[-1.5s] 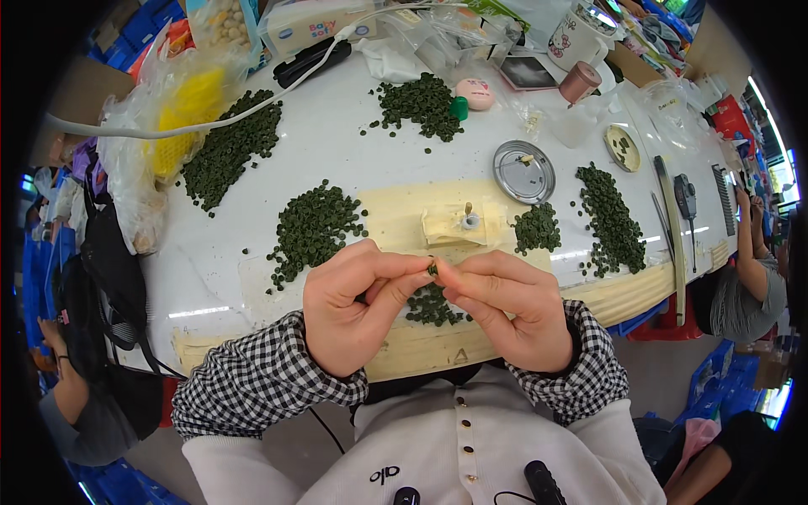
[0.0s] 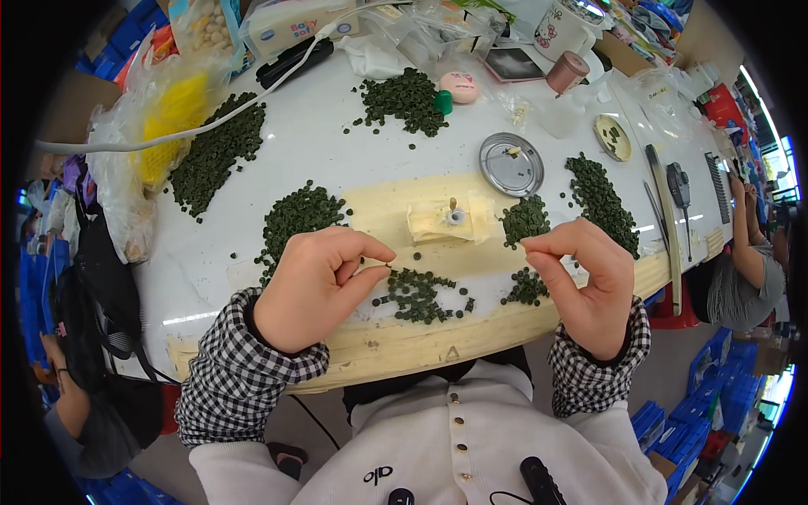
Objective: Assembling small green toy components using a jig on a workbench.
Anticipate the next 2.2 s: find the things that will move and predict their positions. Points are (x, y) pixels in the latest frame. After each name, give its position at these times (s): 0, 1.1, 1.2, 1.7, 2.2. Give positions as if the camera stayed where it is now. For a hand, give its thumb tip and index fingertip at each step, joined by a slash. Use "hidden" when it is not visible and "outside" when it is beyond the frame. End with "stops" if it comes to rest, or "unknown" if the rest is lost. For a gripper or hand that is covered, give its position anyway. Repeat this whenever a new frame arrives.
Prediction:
left hand: (381, 275)/(384, 262) (401, 269)/(435, 262) (403, 272)/(431, 262) (399, 271)/(420, 264) (401, 271)/(416, 261)
right hand: (533, 259)/(531, 245) (479, 287)/(474, 269) (466, 288)/(462, 266) (454, 280)/(442, 262) (451, 280)/(446, 266)

